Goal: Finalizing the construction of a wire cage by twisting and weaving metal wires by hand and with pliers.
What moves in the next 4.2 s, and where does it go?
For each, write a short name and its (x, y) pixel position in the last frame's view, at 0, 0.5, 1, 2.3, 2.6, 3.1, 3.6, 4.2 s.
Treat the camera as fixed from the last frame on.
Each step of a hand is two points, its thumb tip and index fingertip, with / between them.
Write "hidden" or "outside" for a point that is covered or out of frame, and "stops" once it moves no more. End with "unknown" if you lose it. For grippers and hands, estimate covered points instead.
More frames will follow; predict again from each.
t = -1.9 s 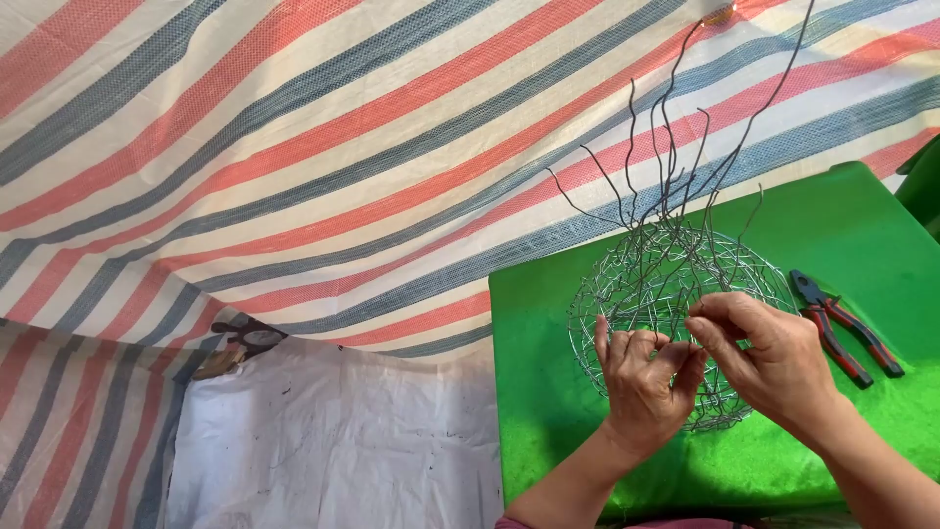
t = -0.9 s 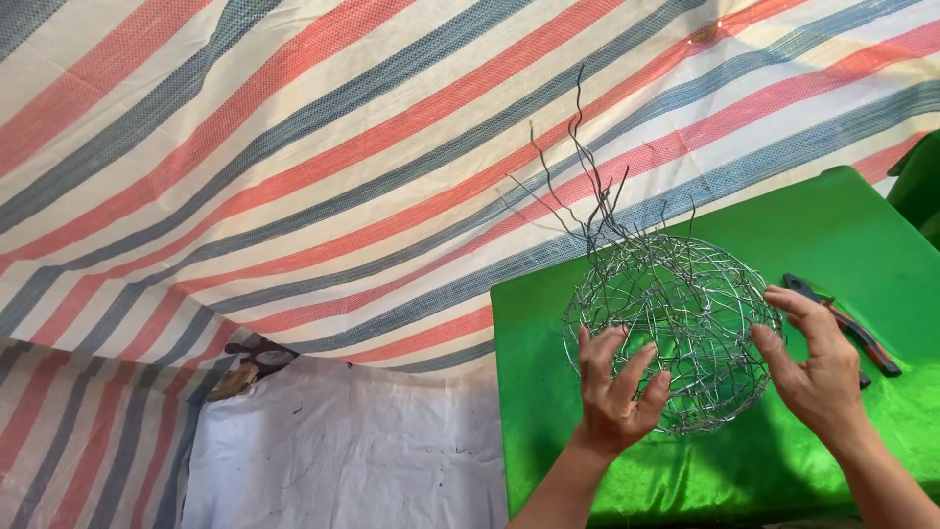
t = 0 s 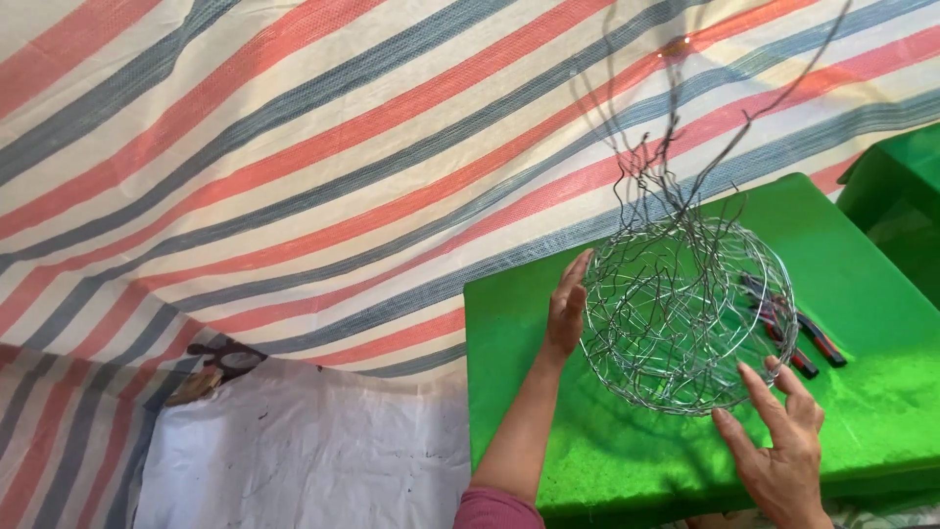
round wire cage: (687, 312) (685, 305) (672, 304) (659, 296) stops
left hand: (579, 288)/(591, 253) (632, 319)/(589, 264) (613, 296)/(608, 271) (626, 301)/(623, 300) (614, 297)/(616, 295) (618, 302)/(631, 284) (620, 305)/(627, 275) (628, 301)/(624, 296)
right hand: (717, 419)/(742, 369) (719, 414)/(735, 368) (709, 349)/(708, 327) (654, 317)/(655, 301) (643, 321)/(654, 319) (651, 306)/(654, 292) (648, 313)/(654, 298) (649, 311)/(664, 280)

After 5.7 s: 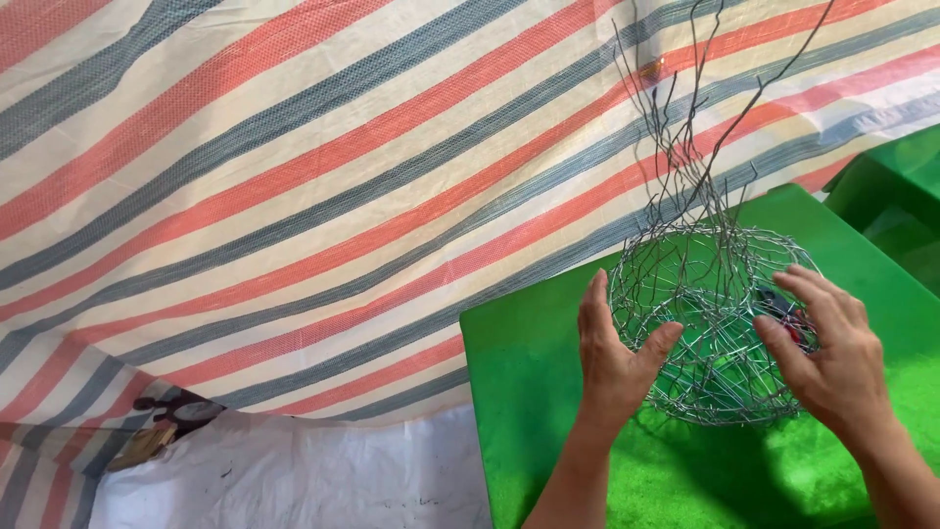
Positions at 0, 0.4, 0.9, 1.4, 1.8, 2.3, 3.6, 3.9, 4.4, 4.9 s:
round wire cage: (714, 319) (722, 320) (707, 340) (704, 349) (698, 347) (698, 346) (692, 353) (689, 356) (692, 345) (698, 342)
left hand: (673, 325)/(600, 272) (693, 328)/(621, 272) (640, 337)/(615, 272) (665, 329)/(591, 269) (653, 322)/(587, 268) (632, 326)/(576, 272) (633, 334)/(577, 286) (634, 330)/(588, 280) (636, 330)/(577, 275) (730, 364)/(692, 322)
right hand: (761, 326)/(776, 276) (764, 339)/(782, 301) (739, 419)/(746, 378) (744, 410)/(751, 371) (742, 369)/(758, 327) (743, 375)/(764, 331) (754, 363)/(761, 332) (741, 381)/(741, 371) (722, 433)/(749, 415) (696, 437)/(726, 411)

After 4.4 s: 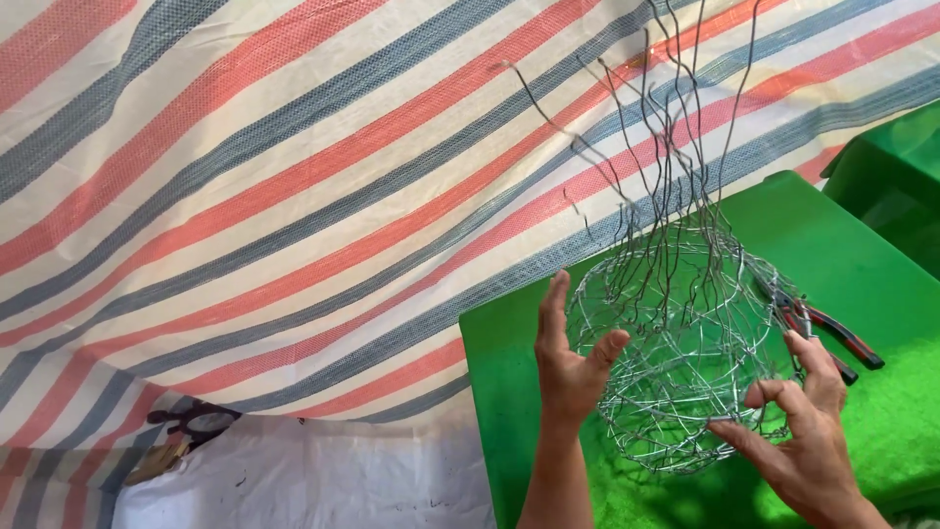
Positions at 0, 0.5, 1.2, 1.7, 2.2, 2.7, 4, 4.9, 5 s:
round wire cage: (681, 344) (688, 341) (701, 353) (699, 350) (696, 348) (701, 353) stops
left hand: (620, 332)/(562, 277) (717, 363)/(678, 322) (699, 360)/(691, 338) (689, 365)/(692, 348) (692, 347)/(679, 331) (697, 349)/(694, 341) (700, 352)/(700, 342) (702, 356)/(704, 330) (703, 356)/(706, 327)
right hand: (718, 431)/(744, 413) (692, 436)/(721, 409) (771, 373)/(803, 329) (752, 385)/(778, 362) (742, 387)/(769, 348) (750, 331)/(753, 296) (741, 287)/(740, 274) (713, 322)/(711, 303) (716, 318)/(712, 308)

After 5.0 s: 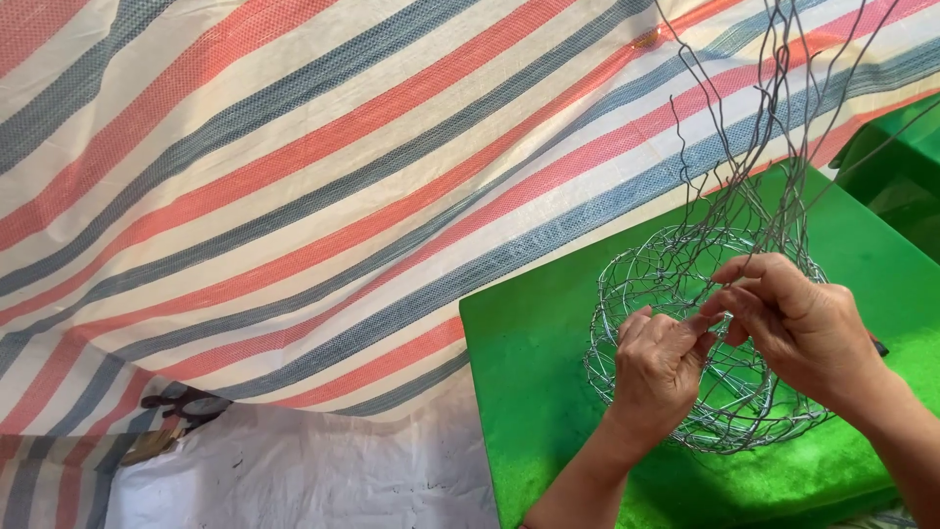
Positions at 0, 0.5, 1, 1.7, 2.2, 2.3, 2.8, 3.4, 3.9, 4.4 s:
round wire cage: (712, 335) (710, 334) (711, 335) (718, 331) (723, 331) (723, 332) (733, 323) (742, 311) stops
left hand: (712, 337)/(715, 308) (713, 338)/(713, 304) (712, 340)/(697, 340) (698, 329)/(683, 312) (683, 317)/(645, 278) (685, 319)/(645, 277) (663, 309)/(618, 260) (728, 354)/(696, 301) (730, 354)/(697, 315) (739, 360)/(696, 318)
right hand: (727, 298)/(723, 288) (726, 296)/(727, 276) (727, 302)/(738, 284) (833, 297)/(858, 271) (808, 361)/(829, 329) (798, 359)/(805, 338) (810, 363)/(815, 362) (758, 387)/(790, 342) (733, 376)/(793, 345) (735, 379)/(790, 341)

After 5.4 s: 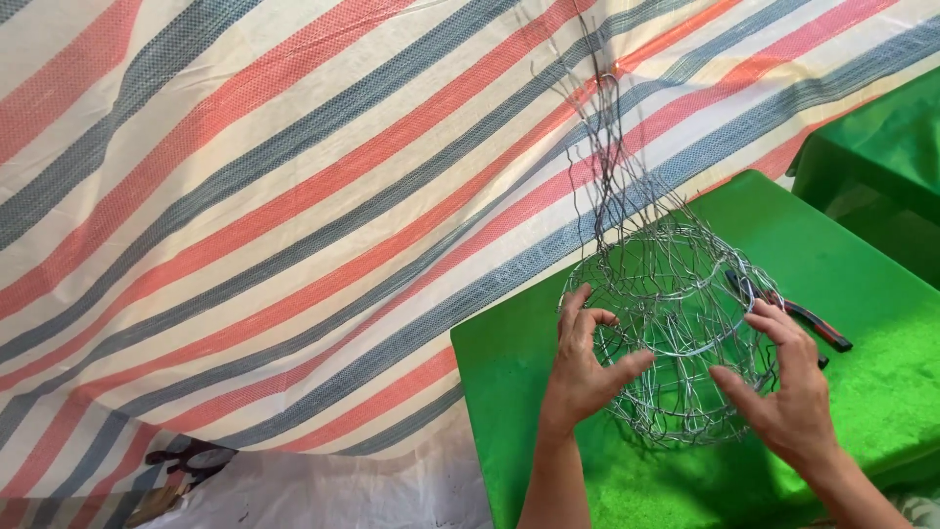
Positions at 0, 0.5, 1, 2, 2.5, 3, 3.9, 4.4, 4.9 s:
round wire cage: (670, 326) (665, 327) (668, 334) (721, 327) (727, 332) (738, 344) (697, 317) (691, 316) (689, 315)
left hand: (646, 355)/(619, 329) (673, 374)/(617, 335) (666, 381)/(621, 335) (669, 397)/(648, 325) (671, 398)/(649, 323) (666, 394)/(636, 306) (621, 333)/(575, 281) (665, 356)/(612, 290) (686, 376)/(616, 294)
right hand: (715, 372)/(745, 319) (702, 377)/(724, 338) (763, 348)/(764, 334) (718, 390)/(742, 358) (740, 375)/(757, 353) (817, 358)/(839, 320) (742, 348)/(747, 336) (734, 354)/(739, 342) (728, 358)/(731, 341)

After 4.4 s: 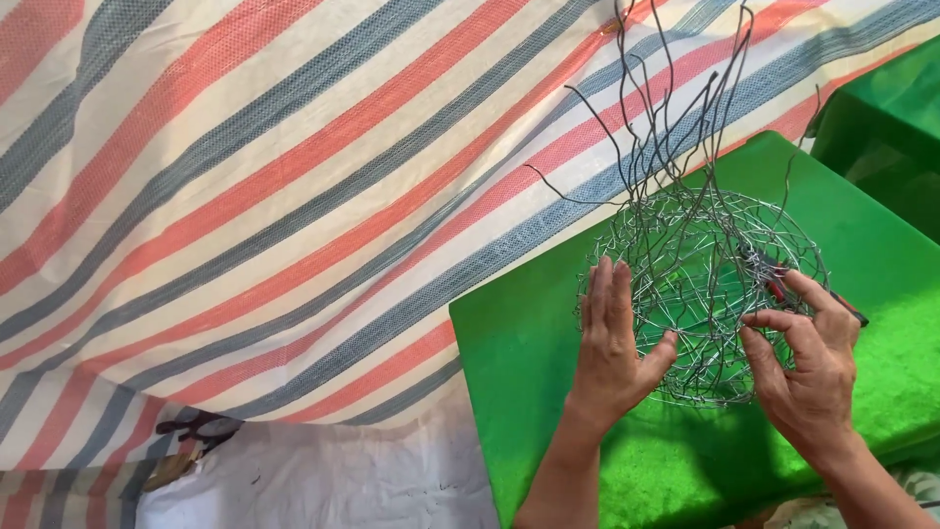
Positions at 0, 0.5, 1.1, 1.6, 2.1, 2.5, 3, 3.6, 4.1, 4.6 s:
round wire cage: (702, 294) (700, 293) (701, 293) (703, 293) (705, 294) (704, 295) (702, 292) (690, 290) (686, 284) (691, 281)
left hand: (673, 336)/(618, 268) (695, 358)/(622, 272) (708, 354)/(629, 276) (693, 349)/(627, 276) (706, 355)/(627, 276) (694, 352)/(618, 275) (637, 327)/(564, 264) (559, 288)/(559, 256) (562, 283)/(567, 254) (653, 328)/(603, 265)
right hand: (746, 333)/(751, 320) (739, 337)/(744, 320) (733, 323)/(748, 327) (737, 326)/(747, 318) (764, 341)/(792, 309) (787, 336)/(827, 298) (820, 322)/(824, 291) (788, 332)/(790, 314) (762, 350)/(772, 338) (723, 376)/(725, 361)

